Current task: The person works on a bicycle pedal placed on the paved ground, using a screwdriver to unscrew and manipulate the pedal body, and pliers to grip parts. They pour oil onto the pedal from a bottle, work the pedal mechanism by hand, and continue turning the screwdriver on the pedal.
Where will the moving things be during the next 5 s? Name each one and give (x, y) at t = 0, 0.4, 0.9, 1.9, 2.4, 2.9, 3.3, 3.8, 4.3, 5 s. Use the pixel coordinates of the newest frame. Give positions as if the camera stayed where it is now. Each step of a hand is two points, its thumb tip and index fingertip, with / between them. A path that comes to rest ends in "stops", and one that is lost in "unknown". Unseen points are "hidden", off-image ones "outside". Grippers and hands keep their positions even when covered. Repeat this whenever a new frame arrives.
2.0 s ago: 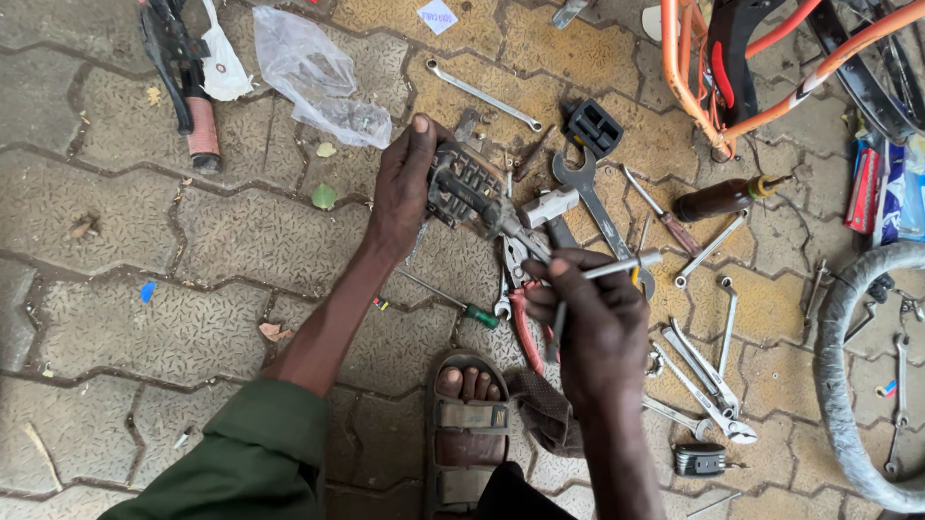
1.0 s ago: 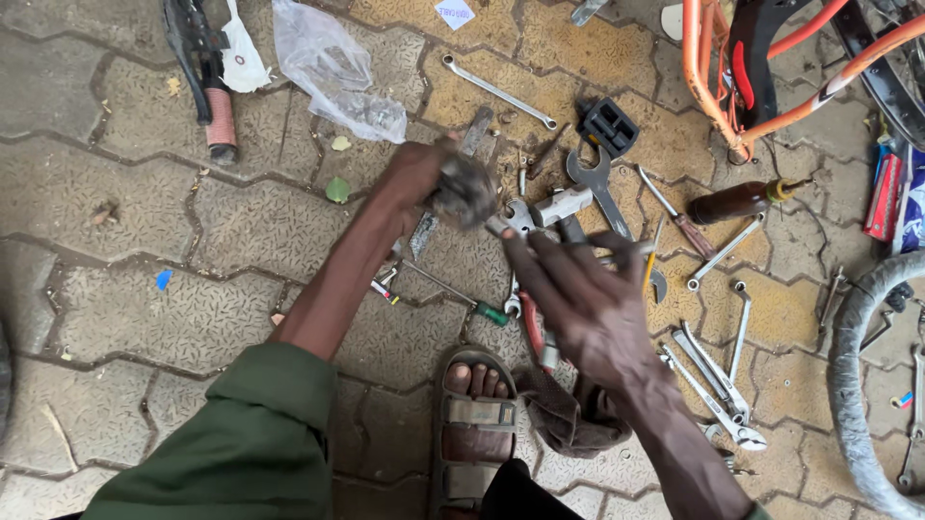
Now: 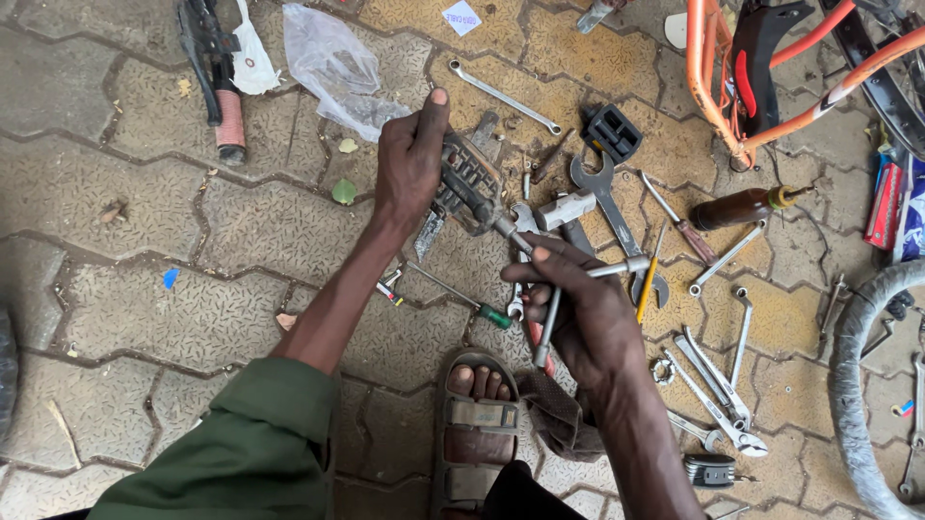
bicycle pedal with crank arm: (467, 183) (470, 190) (472, 205) (515, 144) (512, 160) (454, 158) (415, 161) (481, 206) (461, 190) (425, 158)
Y-shaped socket wrench: (561, 274) (552, 280) (554, 268) (523, 228) (522, 216) (521, 256) (518, 295) (550, 278) (552, 280) (501, 311)
left hand: (440, 90)/(429, 155) (457, 103)/(448, 161) (489, 167)/(471, 180) (547, 144)/(515, 101) (543, 162)/(516, 110) (469, 102)/(455, 127) (411, 98)/(424, 137) (495, 192)/(470, 196) (466, 191)/(451, 203) (409, 64)/(438, 105)
right hand: (539, 254)/(522, 239) (524, 262)/(515, 243) (520, 265)/(518, 232) (504, 218)/(517, 220) (500, 208)/(524, 201) (502, 234)/(523, 232) (530, 247)/(505, 256) (525, 250)/(518, 240) (525, 265)/(515, 253) (509, 309)/(486, 274)

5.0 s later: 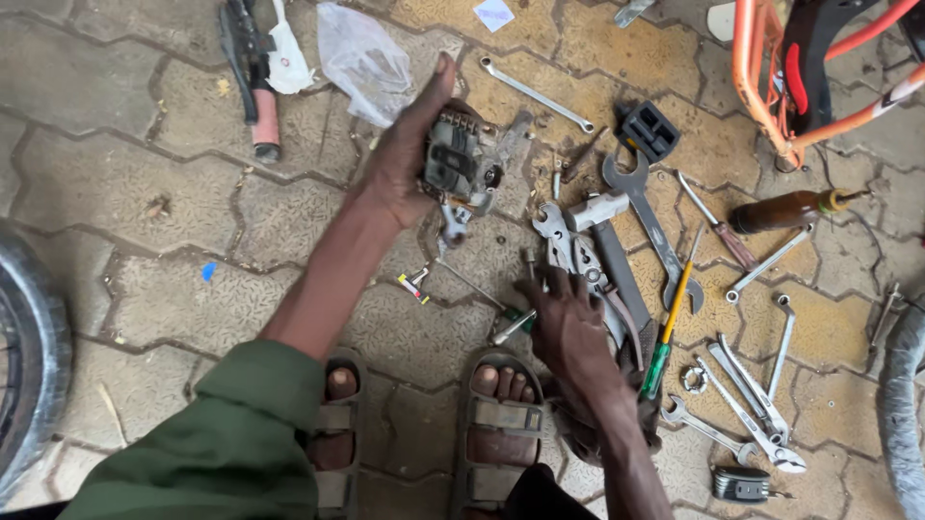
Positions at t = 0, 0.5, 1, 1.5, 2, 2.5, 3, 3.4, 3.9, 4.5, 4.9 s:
bicycle pedal with crank arm: (457, 159) (489, 177) (524, 170) (555, 174) (554, 196) (560, 170) (544, 160) (554, 164) (530, 145) (521, 154) (489, 120)
left hand: (444, 64)/(471, 105) (465, 95)/(501, 142) (472, 95)/(486, 151) (522, 84)/(512, 132) (530, 149)/(522, 184) (514, 117)/(504, 150) (508, 122)/(511, 139) (517, 117)/(519, 136) (478, 106)/(492, 143) (483, 124)/(484, 163) (445, 91)/(454, 126)
right hand: (537, 311)/(514, 275) (498, 217)/(536, 186) (555, 194)/(568, 178) (539, 226)/(615, 193) (600, 200)/(547, 170) (554, 204)/(585, 181) (602, 205)/(581, 169) (599, 192)/(596, 181) (552, 210)/(585, 169) (531, 189)/(552, 155) (524, 268)/(537, 207)

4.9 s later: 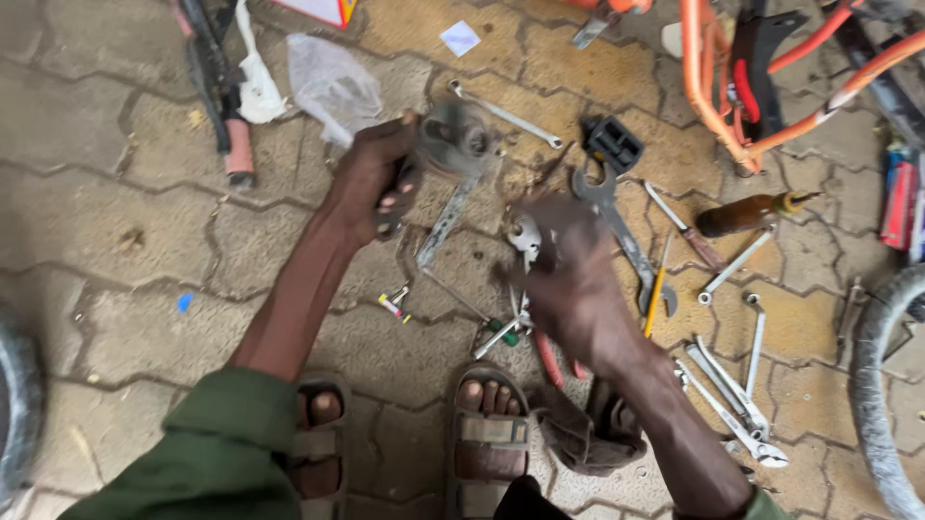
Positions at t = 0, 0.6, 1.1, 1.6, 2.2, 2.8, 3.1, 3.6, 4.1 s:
bicycle pedal with crank arm: (457, 140) (488, 170) (446, 142) (471, 164) (507, 191) (465, 143) (476, 160) (493, 161) (476, 153)
left hand: (413, 114)/(424, 147) (444, 132)/(451, 177) (402, 112)/(422, 136) (422, 130)/(435, 166) (466, 153)/(455, 188) (415, 112)/(424, 150) (428, 123)/(434, 164) (443, 134)/(453, 159) (426, 123)/(431, 162)
right hand: (498, 281)/(507, 222) (502, 185)/(538, 160) (477, 359)/(437, 323) (495, 224)/(543, 181) (530, 215)/(518, 223) (523, 224)/(542, 196) (520, 195)/(521, 182) (495, 247)/(487, 264) (518, 213)/(532, 198)

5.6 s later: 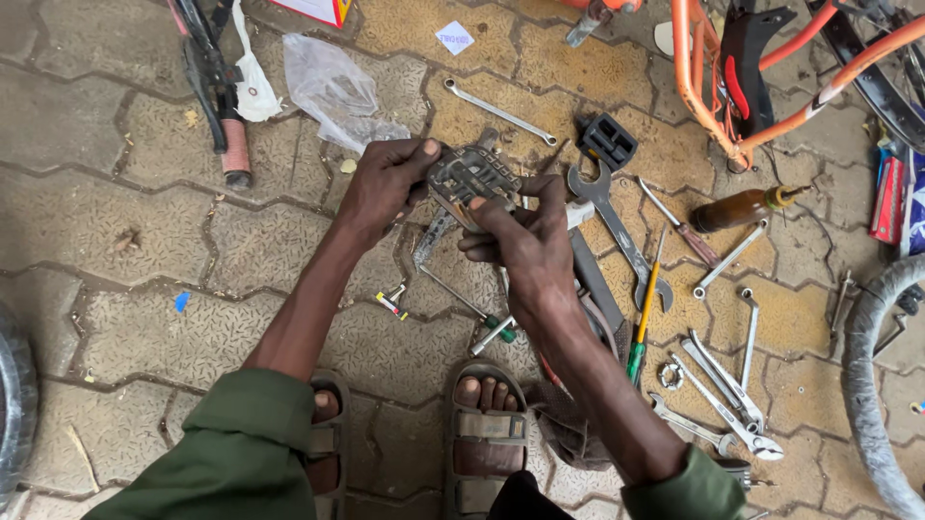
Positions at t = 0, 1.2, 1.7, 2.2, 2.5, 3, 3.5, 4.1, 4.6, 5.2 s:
bicycle pedal with crank arm: (474, 183) (475, 158) (445, 135) (469, 162) (478, 174) (406, 128) (460, 157) (450, 164) (457, 166) (459, 173)
left hand: (438, 140)/(449, 166) (441, 120)/(440, 137) (397, 103)/(407, 145) (417, 129)/(445, 143) (444, 139)/(441, 181) (367, 105)/(389, 140) (420, 143)/(442, 172) (411, 142)/(419, 167) (419, 146)/(419, 178) (423, 151)/(438, 175)
right hand: (481, 204)/(517, 187) (567, 205)/(540, 219) (506, 223)/(514, 203) (490, 170)/(506, 161) (480, 205)/(515, 175) (463, 307)/(438, 245) (463, 184)/(497, 155) (509, 196)/(507, 169) (519, 196)/(501, 162) (495, 204)/(531, 169)

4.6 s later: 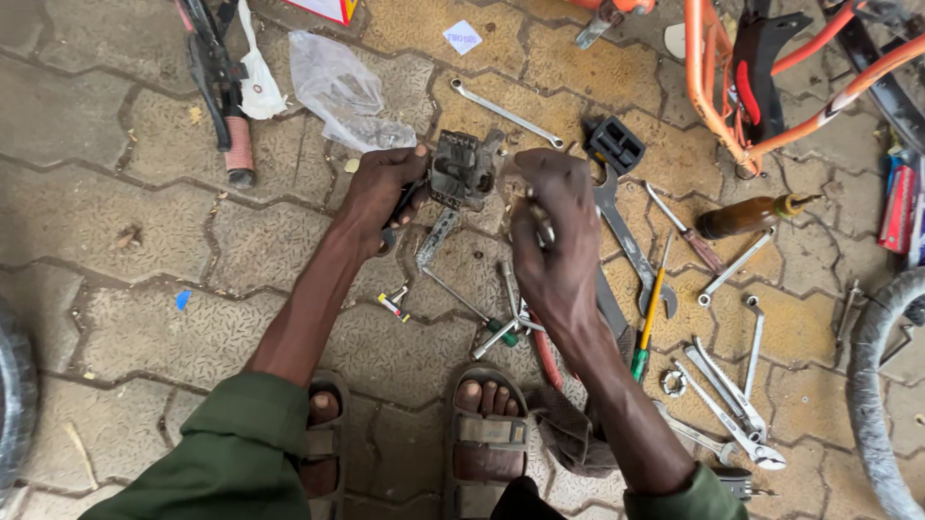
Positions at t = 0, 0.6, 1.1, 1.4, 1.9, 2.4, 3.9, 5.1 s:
bicycle pedal with crank arm: (462, 169) (464, 176) (470, 177) (497, 191) (483, 182) (469, 172) (466, 165) (449, 163)
left hand: (425, 147)/(424, 180) (429, 153)/(443, 177) (430, 138)/(439, 170) (457, 147)/(463, 153) (443, 137)/(457, 162) (431, 136)/(447, 161) (420, 140)/(447, 151) (395, 141)/(428, 165)
right hand: (525, 202)/(508, 167) (500, 208)/(538, 174) (519, 228)/(534, 186) (506, 236)/(514, 205) (506, 250)/(580, 181) (517, 224)/(561, 172) (474, 204)/(490, 189) (658, 283)/(668, 286)

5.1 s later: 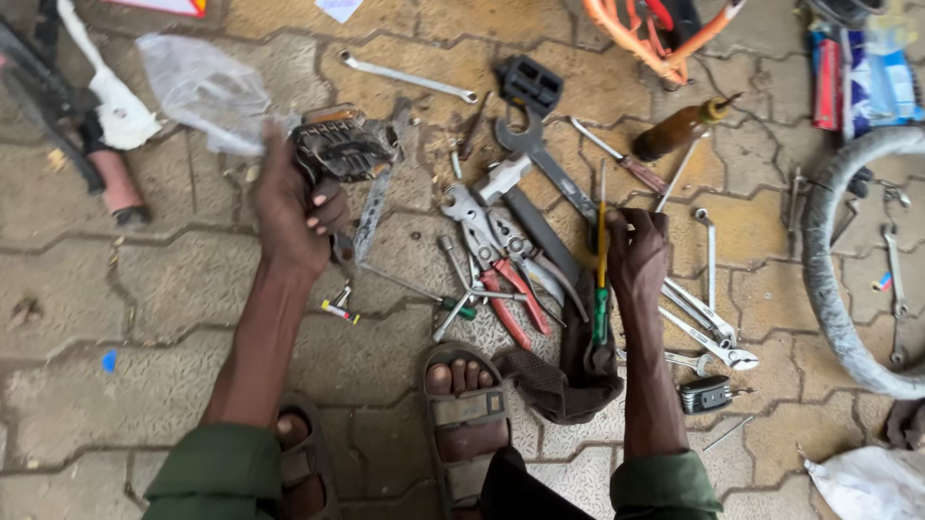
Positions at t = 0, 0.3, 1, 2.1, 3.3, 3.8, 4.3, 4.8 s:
bicycle pedal with crank arm: (347, 144) (324, 122) (348, 171) (416, 205) (452, 231) (406, 208) (417, 217) (416, 241)
Y-shaped socket wrench: (471, 292) (471, 292) (471, 292) (471, 292) (471, 292) (471, 292) (593, 309) (578, 315)
green-handled screwdriver: (428, 295) (428, 295) (467, 182) (510, 252) (461, 287) (445, 293) (542, 286) (453, 273)
yellow and green screwdriver: (601, 260) (591, 227) (575, 266) stops
red-handled pliers: (502, 272) (502, 272) (502, 272) (502, 272) (502, 272) (502, 272) (518, 280) (529, 279)
left hand: (278, 134)/(324, 152) (258, 125)/(293, 133) (316, 127)/(351, 148) (432, 196)/(413, 194) (467, 247)/(456, 220) (423, 228)/(405, 207) (436, 218)/(403, 192) (425, 228)/(396, 216)
right hand: (606, 215)/(617, 216) (567, 221)/(576, 210) (424, 209)/(431, 164) (516, 249)/(502, 210) (445, 303)/(446, 281) (451, 309)/(456, 298) (532, 280)/(539, 274) (451, 282)/(464, 253)

